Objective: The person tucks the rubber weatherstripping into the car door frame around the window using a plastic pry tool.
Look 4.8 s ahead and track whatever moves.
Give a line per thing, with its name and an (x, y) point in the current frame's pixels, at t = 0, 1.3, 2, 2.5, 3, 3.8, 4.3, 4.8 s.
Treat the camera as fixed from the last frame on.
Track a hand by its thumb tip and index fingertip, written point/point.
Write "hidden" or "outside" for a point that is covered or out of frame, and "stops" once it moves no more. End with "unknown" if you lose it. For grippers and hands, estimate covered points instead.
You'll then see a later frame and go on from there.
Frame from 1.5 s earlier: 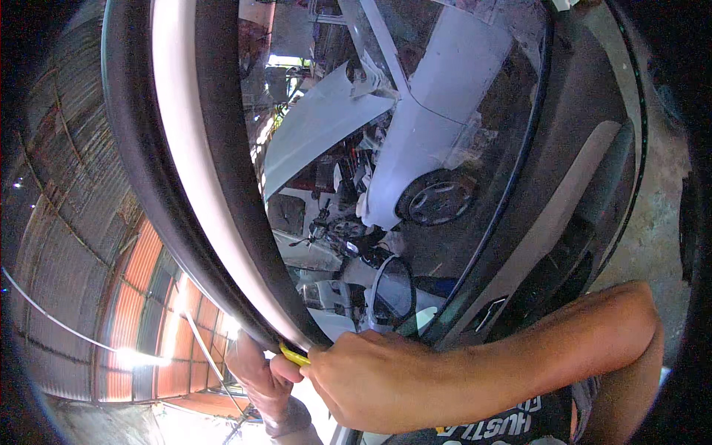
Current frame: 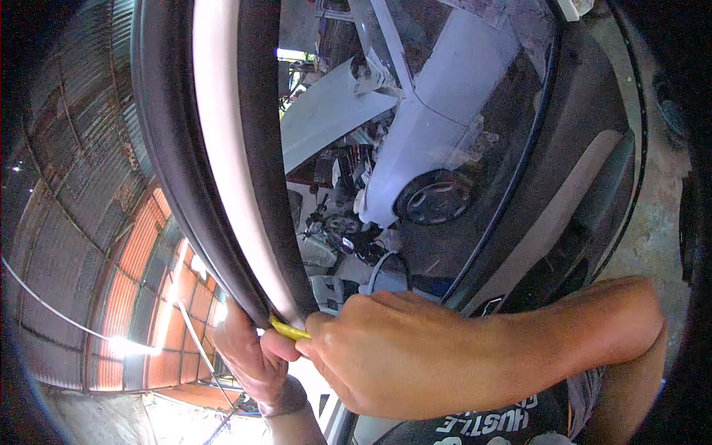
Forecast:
yellow-orange plastic pry tool: (298, 334) (468, 378) (494, 340) (380, 356) (451, 313) (389, 342) (386, 338) (399, 366)
left hand: (286, 335)/(254, 295) (466, 396)/(420, 382) (523, 345)/(483, 345) (407, 369)/(380, 360) (399, 373)/(362, 373) (332, 335)/(318, 332) (336, 333)/(328, 330) (357, 350)/(332, 343)
right hand: (327, 356)/(333, 346) (467, 387)/(469, 354) (518, 347)/(475, 332) (541, 343)/(500, 319) (443, 323)/(447, 326) (373, 349)/(396, 333) (376, 342)/(393, 338) (393, 371)/(407, 367)

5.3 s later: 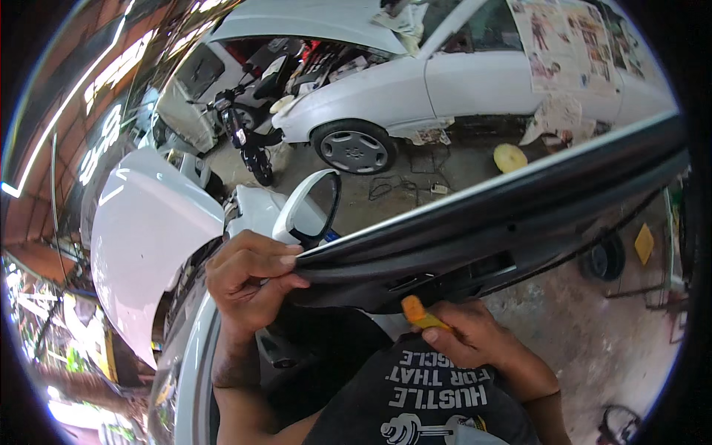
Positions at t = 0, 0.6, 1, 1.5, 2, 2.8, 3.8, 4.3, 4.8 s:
yellow-orange plastic pry tool: (429, 323) (327, 303) (319, 285) (318, 279) (323, 267) (315, 273) (324, 267) (327, 256) (333, 298)
left hand: (311, 280)/(287, 260) (291, 261)/(271, 241) (291, 254)/(275, 232) (298, 243)/(283, 226) (296, 234)/(284, 221) (301, 232)/(288, 217) (295, 218)/(288, 209) (296, 218)/(289, 208) (311, 225)/(303, 211)
right hand: (422, 339)/(416, 326) (333, 317)/(341, 303) (324, 301)/(337, 293) (315, 292)/(325, 294) (325, 285)/(338, 279) (313, 292)/(328, 285) (327, 289)/(339, 282) (328, 275)/(340, 277) (336, 315)/(352, 312)

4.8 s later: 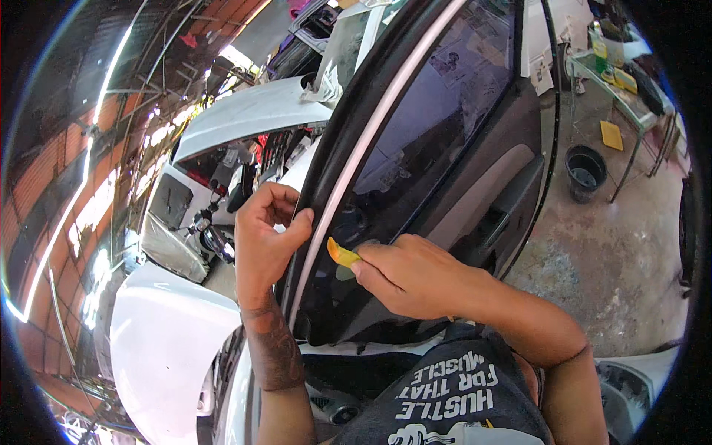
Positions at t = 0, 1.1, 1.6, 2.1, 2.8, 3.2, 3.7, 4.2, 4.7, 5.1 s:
yellow-orange plastic pry tool: (350, 259) (355, 262) (325, 279) (313, 280) (308, 288) (306, 280) (301, 272) (300, 274) (299, 271) (304, 258)
left hand: (308, 211)/(298, 204) (313, 253)/(281, 243) (286, 254)/(276, 255) (278, 256)/(259, 249) (273, 262)/(261, 261) (276, 263)/(258, 253) (278, 259)/(269, 251) (291, 242)/(272, 232) (281, 234)/(270, 238) (288, 235)/(273, 237)
right hand: (358, 268)/(373, 272) (366, 276)/(370, 268) (339, 288)/(346, 284) (329, 291)/(335, 285) (323, 299)/(328, 292) (317, 293)/(325, 288) (312, 282)/(322, 282) (320, 297)/(322, 287) (314, 287)/(321, 279) (313, 272)/(321, 276)

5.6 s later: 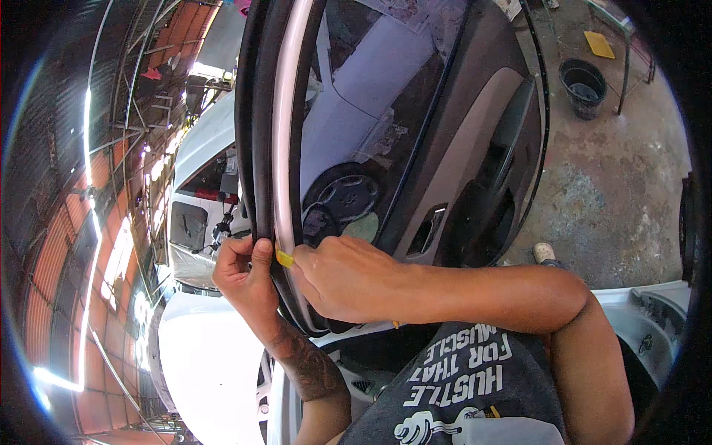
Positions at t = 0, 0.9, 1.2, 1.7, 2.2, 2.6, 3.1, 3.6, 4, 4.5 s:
yellow-orange plastic pry tool: (288, 260) (283, 248) (287, 240) (402, 271) (382, 323) (352, 323) (321, 321) (317, 317) (315, 310) (316, 306)
left hand: (262, 236)/(256, 249) (256, 238)/(254, 248) (264, 238)/(255, 246) (231, 296)/(225, 273) (299, 319)/(280, 318) (294, 319)/(289, 323) (287, 316)/(286, 321) (288, 315)/(275, 313) (294, 303)/(280, 301) (285, 298)/(282, 308)
right hand: (301, 274)/(315, 270) (300, 260)/(314, 260) (301, 253)/(314, 254) (404, 281)/(411, 282) (387, 324)/(391, 321) (364, 325)/(364, 322) (335, 326)/(338, 319) (332, 325)/(331, 315) (336, 317)/(326, 309) (330, 314)/(334, 308)

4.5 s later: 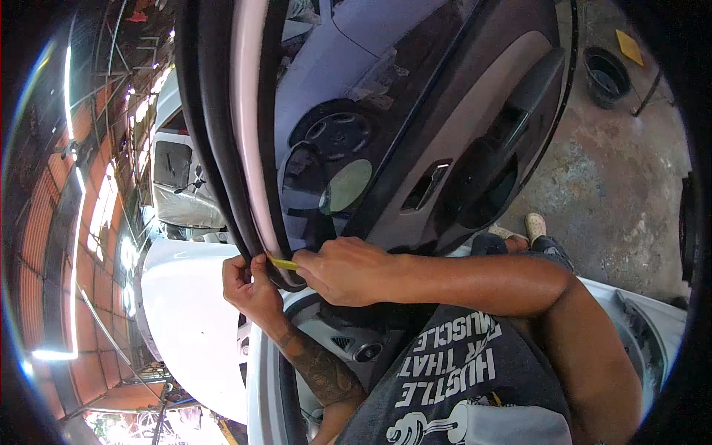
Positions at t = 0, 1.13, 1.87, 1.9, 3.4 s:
left hand: (258, 253)/(254, 263) (258, 253)/(254, 263) (261, 263)/(244, 262) (263, 262)/(244, 261) (259, 248)/(246, 250)
right hand: (305, 275)/(311, 267) (303, 270)/(308, 263) (304, 282)/(310, 269) (306, 280)/(312, 268) (321, 267)/(331, 261)

